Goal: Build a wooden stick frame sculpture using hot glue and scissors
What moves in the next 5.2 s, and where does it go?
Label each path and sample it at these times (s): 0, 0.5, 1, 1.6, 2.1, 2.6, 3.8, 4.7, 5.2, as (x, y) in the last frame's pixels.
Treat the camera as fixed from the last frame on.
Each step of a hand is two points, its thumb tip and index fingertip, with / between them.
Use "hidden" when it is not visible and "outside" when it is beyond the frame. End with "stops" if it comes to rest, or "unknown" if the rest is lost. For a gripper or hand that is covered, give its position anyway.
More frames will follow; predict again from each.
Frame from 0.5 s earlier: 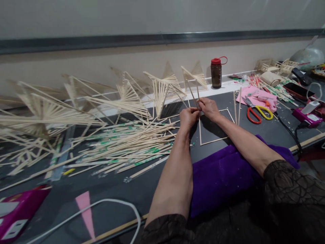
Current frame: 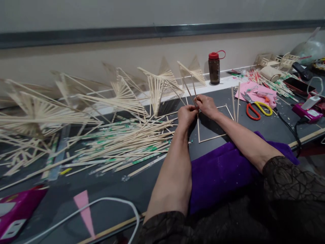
right hand: (198, 101)/(194, 103) (198, 105)/(194, 106) (198, 105)/(195, 107) (199, 105)/(195, 107) (199, 104)/(196, 105) (200, 103)/(197, 104) (200, 108)/(201, 107) (184, 108)/(186, 113) (242, 89)/(242, 94)

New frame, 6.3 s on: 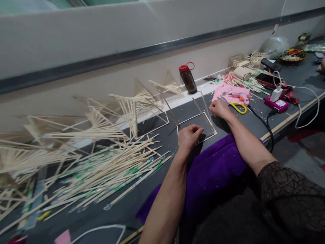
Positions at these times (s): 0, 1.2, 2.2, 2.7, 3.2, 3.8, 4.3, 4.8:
thin wooden stick: hidden hidden hidden hidden hidden hidden (125, 174) (113, 156)
right hand: (213, 109)/(210, 110) (164, 183)/(177, 172) (173, 175)/(179, 165) (168, 169)/(172, 165) (171, 176)/(174, 173) stops

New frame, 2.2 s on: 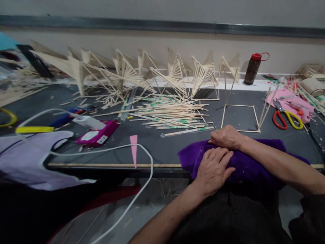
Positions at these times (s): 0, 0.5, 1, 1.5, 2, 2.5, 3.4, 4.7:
thin wooden stick: hidden hidden hidden hidden (179, 120) (180, 102) (150, 51) (212, 96)
left hand: (235, 168)/(233, 152) (236, 166)/(233, 153) (182, 115)/(184, 113) (179, 119)/(181, 119) (176, 119)/(178, 119) (174, 112)/(175, 112) (169, 86)/(169, 86) (223, 114)/(220, 112)
right hand: (209, 142)/(214, 138) (210, 135)/(212, 134) (208, 142)/(210, 141) (208, 142)/(210, 142) (208, 142)/(209, 142) (208, 142)/(209, 142) (209, 141)/(210, 142) (222, 112)/(223, 116)

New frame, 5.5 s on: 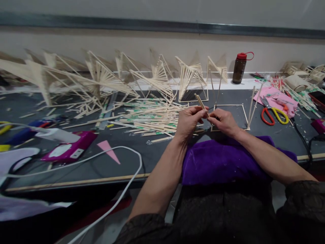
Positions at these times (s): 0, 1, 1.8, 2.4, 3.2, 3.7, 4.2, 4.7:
thin wooden stick: (202, 104) (204, 101) (175, 87) (179, 80) (199, 84) (201, 87) (201, 86) (203, 125)
thin wooden stick: (200, 103) (207, 109) (183, 136) stops
left hand: (207, 110)/(208, 109) (208, 110)/(209, 109) (182, 97)/(181, 96) (185, 87)/(184, 86) (200, 89)/(200, 87) (203, 93)/(203, 93) (199, 88)/(201, 88) (201, 132)/(204, 132)
right hand: (207, 119)/(208, 121) (216, 114)/(214, 116) (206, 120)/(200, 118) (205, 133)/(203, 132) (205, 137)/(206, 135) (207, 136)/(206, 137) (207, 135)/(207, 136) (208, 121)/(206, 121)

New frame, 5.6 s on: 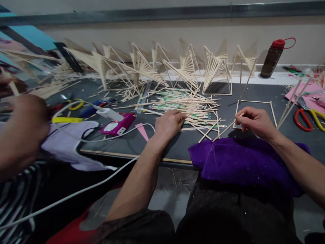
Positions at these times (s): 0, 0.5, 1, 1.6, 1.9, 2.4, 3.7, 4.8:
thin wooden stick: (225, 130) (225, 131) (227, 130) (218, 122) (216, 128) stops
thin wooden stick: hidden hidden (207, 115) (187, 94) (192, 90) (213, 77) (226, 79) (224, 77)
left hand: (184, 118)/(186, 119) (192, 118)/(198, 117) (205, 117)/(204, 120) (181, 75)/(178, 77) (188, 77)/(186, 76) (212, 65)/(208, 66) (225, 71)/(223, 69) (225, 72)/(224, 73)
right hand: (236, 118)/(237, 122) (235, 119)/(236, 123) (235, 120)/(237, 123) (226, 119)/(224, 115) (228, 123)/(222, 108) (226, 125)/(220, 115) (229, 126)/(225, 124) (228, 130)/(225, 130)

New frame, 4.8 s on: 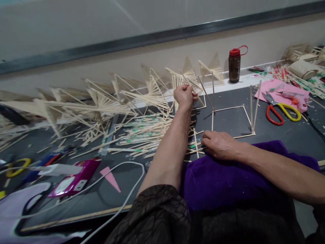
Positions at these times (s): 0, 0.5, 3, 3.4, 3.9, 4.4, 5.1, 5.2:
thin wooden stick: (193, 91) (194, 92) (188, 78) (169, 66) (216, 141) (226, 148) (221, 134) (215, 133)
right hand: (208, 147)/(205, 147) (205, 147)/(204, 147) (188, 74)/(189, 74) (169, 53)/(169, 56) (233, 120)/(237, 116) (236, 135)/(237, 131) (241, 118)/(238, 110) (258, 108)/(255, 102)

